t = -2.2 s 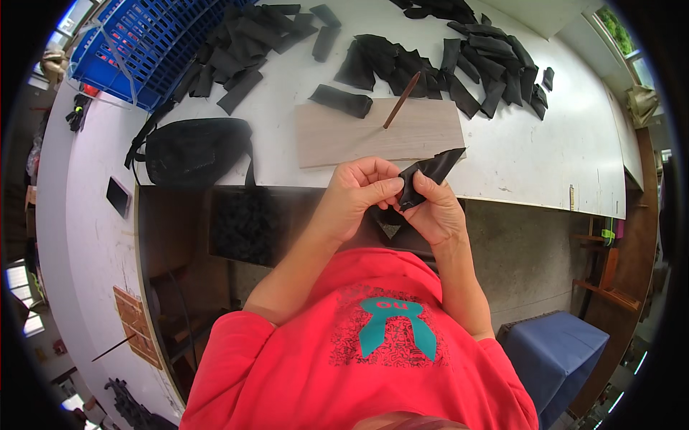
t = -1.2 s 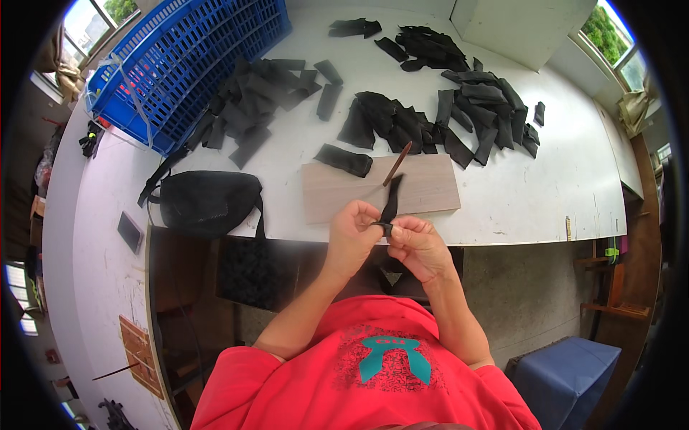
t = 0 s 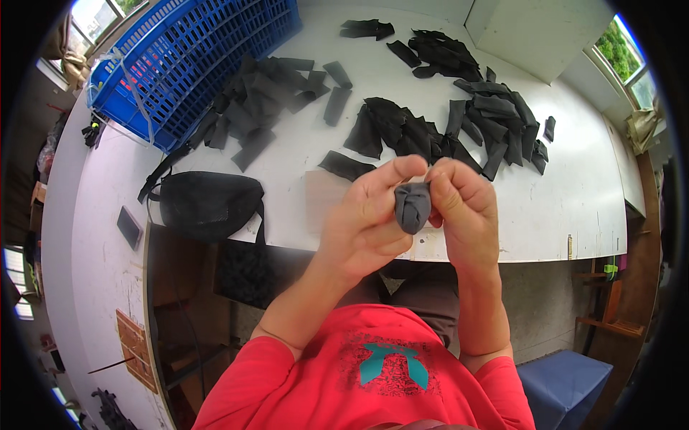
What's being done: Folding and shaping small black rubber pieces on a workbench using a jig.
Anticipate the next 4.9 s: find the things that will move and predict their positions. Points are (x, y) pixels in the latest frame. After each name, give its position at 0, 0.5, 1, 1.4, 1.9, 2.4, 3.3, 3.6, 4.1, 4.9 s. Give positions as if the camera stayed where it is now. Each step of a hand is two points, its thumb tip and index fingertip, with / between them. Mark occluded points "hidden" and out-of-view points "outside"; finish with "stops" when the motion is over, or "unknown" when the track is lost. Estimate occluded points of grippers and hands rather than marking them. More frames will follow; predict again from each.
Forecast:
black rubber sleeve piece: (412, 206) (424, 184) (398, 176) (409, 178) (397, 168) (420, 176) hidden hidden hidden hidden
black rubber sleeve piece: (346, 166) (346, 166) (346, 166) (346, 166) (346, 166) (346, 166) (347, 169) (361, 172) (398, 267) (400, 280)
left hand: (390, 183)/(417, 167) (410, 173)/(407, 157) (384, 168)/(397, 154) (401, 173)/(402, 156) (411, 182)/(408, 173) (416, 181)/(411, 165) (322, 151)/(312, 143) (337, 182)/(330, 178) (376, 233)/(379, 224) (381, 270)/(382, 261)
right hand: (435, 171)/(427, 192) (417, 163)/(414, 179) (408, 162)/(411, 178) (415, 174)/(412, 172) (398, 191)/(408, 192) (397, 194)/(401, 197) (469, 148)/(449, 165) (391, 244)/(397, 235) (401, 260)/(401, 258) (399, 272)/(402, 271)

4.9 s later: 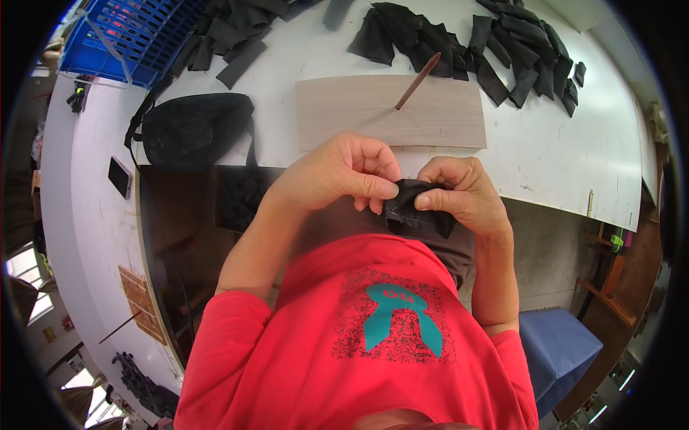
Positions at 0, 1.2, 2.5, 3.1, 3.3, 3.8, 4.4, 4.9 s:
black rubber sleeve piece: (417, 207) (397, 139) (417, 128) (436, 67) (411, 94) (397, 59) (427, 85) (434, 87)
left hand: (394, 193)/(394, 182) (394, 147)/(385, 130) (401, 132)/(399, 122) (412, 36)/(440, 33) (390, 85)/(406, 76) (374, 58)/(379, 50) (437, 97)/(437, 82) (436, 91)/(434, 80)
right hand: (415, 198)/(419, 197) (413, 148)/(413, 140) (427, 130)/(433, 134) (450, 53)/(449, 73) (417, 92)/(414, 107) (411, 91)/(433, 86) (398, 112)/(404, 109) (401, 110)/(410, 108)

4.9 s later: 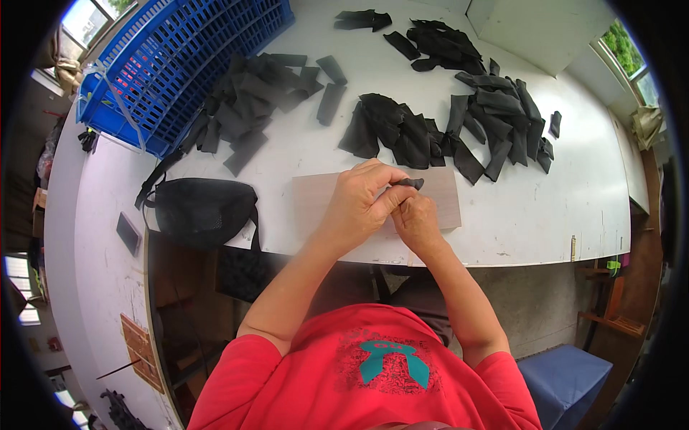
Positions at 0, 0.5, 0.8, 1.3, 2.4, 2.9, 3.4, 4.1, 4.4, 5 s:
black rubber sleeve piece: (409, 185) (389, 188) (498, 92) hidden hidden hidden hidden hidden hidden hidden
black rubber sleeve piece: (358, 132) (358, 132) (358, 132) (359, 134) (413, 243) (380, 235) (367, 222) (375, 268) (384, 243) (390, 241)
left hand: (409, 192)/(408, 181) (366, 176)/(375, 169) (329, 128)/(326, 120) (346, 133)/(337, 130) (379, 265)/(378, 257) (371, 252)/(370, 252) (369, 247)/(360, 229) (363, 280)/(372, 245) (378, 247)/(377, 232) (355, 228)/(421, 149)
right hand: (384, 202)/(391, 199) (385, 201)/(393, 199) (457, 121)/(435, 140) (431, 225)/(418, 238) (407, 249)/(396, 255) (393, 260)/(403, 244) (392, 242)/(396, 235) (386, 247)/(381, 257) (399, 238)/(398, 244) (417, 183)/(418, 206)

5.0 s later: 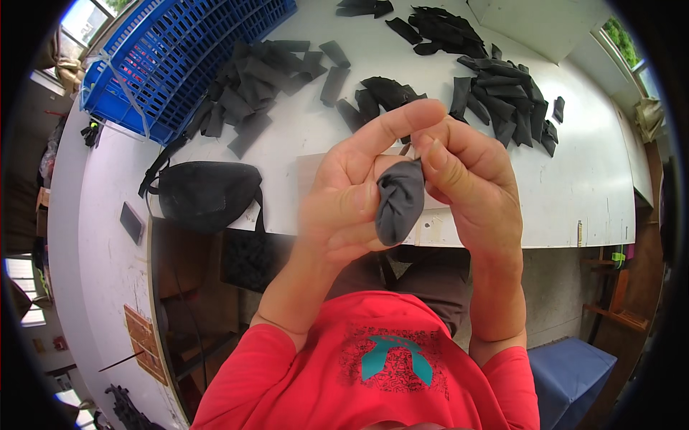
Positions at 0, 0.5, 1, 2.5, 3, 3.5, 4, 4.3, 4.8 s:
black rubber sleeve piece: (399, 201) (394, 150) (385, 150) (409, 165) (383, 152) hidden hidden hidden hidden
black rubber sleeve piece: (351, 115) (351, 115) (351, 115) (351, 115) (351, 115) (360, 130) (376, 214) (414, 218) (400, 212)
left hand: (364, 174)/(427, 111) (376, 138)/(399, 117) (366, 142)/(386, 131) (403, 156)/(404, 144) (363, 141)/(372, 136) (353, 113)/(338, 118) (389, 196)/(381, 186) (369, 225)/(369, 205) (377, 232)/(375, 229)
right hand: (425, 142)/(426, 168) (409, 132)/(408, 153) (402, 140)/(403, 159) (388, 179)/(398, 179) (384, 179)/(403, 181) (445, 189)/(428, 202) (381, 230)/(360, 224) (414, 219)/(402, 218) (389, 234)/(395, 232)

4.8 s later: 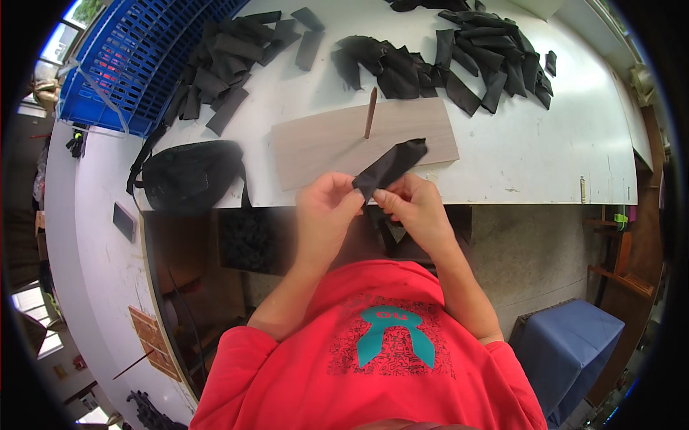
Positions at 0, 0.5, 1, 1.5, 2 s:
black rubber sleeve piece: (389, 168) (349, 162) (367, 169) (375, 170) (373, 113)
left hand: (365, 191)/(363, 187) (358, 186)/(350, 172) (352, 187)/(348, 165) (372, 169)/(365, 153) (348, 108)/(367, 99)
right hand: (379, 193)/(387, 191) (387, 185)/(386, 173) (377, 184)/(376, 188) (388, 160)/(391, 160) (382, 102)/(385, 120)

